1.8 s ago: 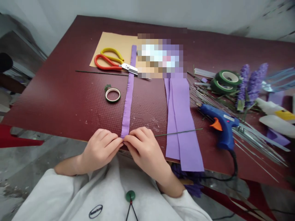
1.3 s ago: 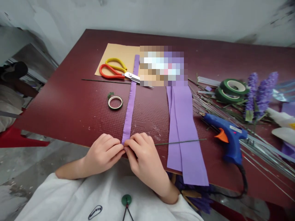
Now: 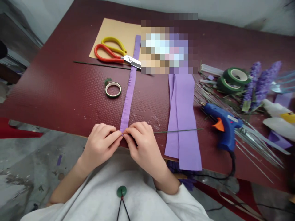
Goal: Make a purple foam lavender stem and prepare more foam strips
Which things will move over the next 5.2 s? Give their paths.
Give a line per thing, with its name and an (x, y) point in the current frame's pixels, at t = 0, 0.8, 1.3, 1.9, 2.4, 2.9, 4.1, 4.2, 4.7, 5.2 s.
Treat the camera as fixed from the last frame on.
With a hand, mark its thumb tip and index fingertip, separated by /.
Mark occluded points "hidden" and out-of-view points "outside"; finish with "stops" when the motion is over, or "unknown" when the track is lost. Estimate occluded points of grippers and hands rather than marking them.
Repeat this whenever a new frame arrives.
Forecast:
green wire lavender stem: (155, 133) (156, 132) (156, 132) (157, 130) (156, 125) (157, 124) (154, 126) (154, 126) (153, 125) (151, 126)
left hand: (119, 136)/(121, 135) (119, 134)/(120, 133) (119, 133)/(121, 131) (118, 131)/(122, 131) (119, 130)/(120, 128) (118, 129)/(120, 127) (118, 132)/(119, 131) (117, 132)/(119, 132) (119, 127)/(119, 129) (116, 133)/(118, 133)
right hand: (126, 135)/(124, 137) (127, 134)/(123, 135) (127, 135)/(123, 133) (126, 131)/(124, 130) (124, 128)/(123, 128) (125, 129)/(124, 128) (126, 129)/(123, 132) (126, 130)/(123, 133) (126, 130)/(123, 131) (124, 131)/(122, 134)

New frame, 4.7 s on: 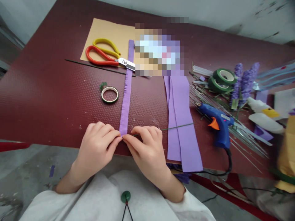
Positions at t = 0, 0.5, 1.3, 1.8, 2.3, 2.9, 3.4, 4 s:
left hand: (119, 137)/(120, 138) (117, 143)/(119, 142) (117, 139)/(118, 139) (116, 141)/(118, 141) (117, 137)/(118, 138) (118, 144)/(120, 138) (117, 141)/(119, 140) (116, 141)/(119, 141)

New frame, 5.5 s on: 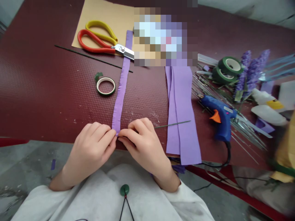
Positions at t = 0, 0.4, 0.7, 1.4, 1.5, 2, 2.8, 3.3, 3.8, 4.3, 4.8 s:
green wire lavender stem: (153, 128) (152, 128) (151, 130) (151, 127) (151, 128) (149, 126) (145, 129) stops
right hand: (122, 136)/(120, 137) (121, 135)/(119, 135) (120, 135)/(120, 138) (119, 136)/(118, 136) (119, 136)/(118, 137) (120, 136)/(117, 138) (118, 139)/(112, 139) (118, 136)/(114, 137) (118, 138)/(112, 136) (120, 135)/(116, 125) (119, 135)/(113, 132)

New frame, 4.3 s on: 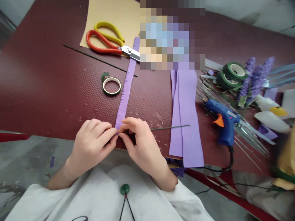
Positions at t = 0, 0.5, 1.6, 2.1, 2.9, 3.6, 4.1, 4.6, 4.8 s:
left hand: (113, 135)/(115, 132) (114, 133)/(116, 131) (115, 135)/(116, 132) (114, 133)/(116, 130) (113, 136)/(115, 134) (115, 136)/(116, 133) (114, 131)/(116, 131) (114, 142)/(117, 138) (113, 139)/(116, 137)
right hand: (124, 133)/(121, 123) (124, 134)/(118, 131) (126, 135)/(119, 132) (124, 135)/(114, 125) (124, 135)/(119, 129) (124, 134)/(119, 135) (123, 134)/(118, 131) (125, 138)/(119, 136) (125, 136)/(119, 132)

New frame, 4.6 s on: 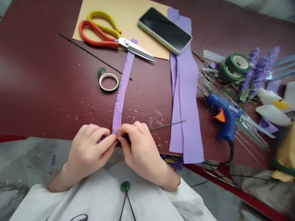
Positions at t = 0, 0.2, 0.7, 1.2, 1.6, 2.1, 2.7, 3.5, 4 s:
left hand: (113, 141)/(116, 137) (111, 138)/(114, 136) (112, 138)/(114, 136) (111, 137)/(113, 134) (113, 138)/(113, 133) (108, 135)/(113, 134) (108, 140)/(113, 139) (109, 138)/(112, 137) (109, 137)/(112, 136)
right hand: (124, 137)/(117, 135) (123, 135)/(117, 131) (120, 139)/(115, 139) (122, 136)/(114, 133) (122, 135)/(113, 134) (122, 138)/(113, 135) (122, 138)/(116, 138) (120, 140)/(113, 137) (118, 139)/(113, 136)

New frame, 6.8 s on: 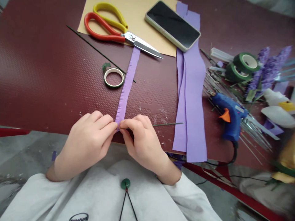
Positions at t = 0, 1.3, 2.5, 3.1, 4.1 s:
left hand: (114, 129)/(114, 131) (113, 130)/(115, 126) (112, 128)/(117, 126) (116, 124)/(115, 125) unknown
right hand: (126, 129)/(120, 130) (123, 130)/(119, 132) (127, 122)/(120, 116) (121, 126)/(113, 127) unknown

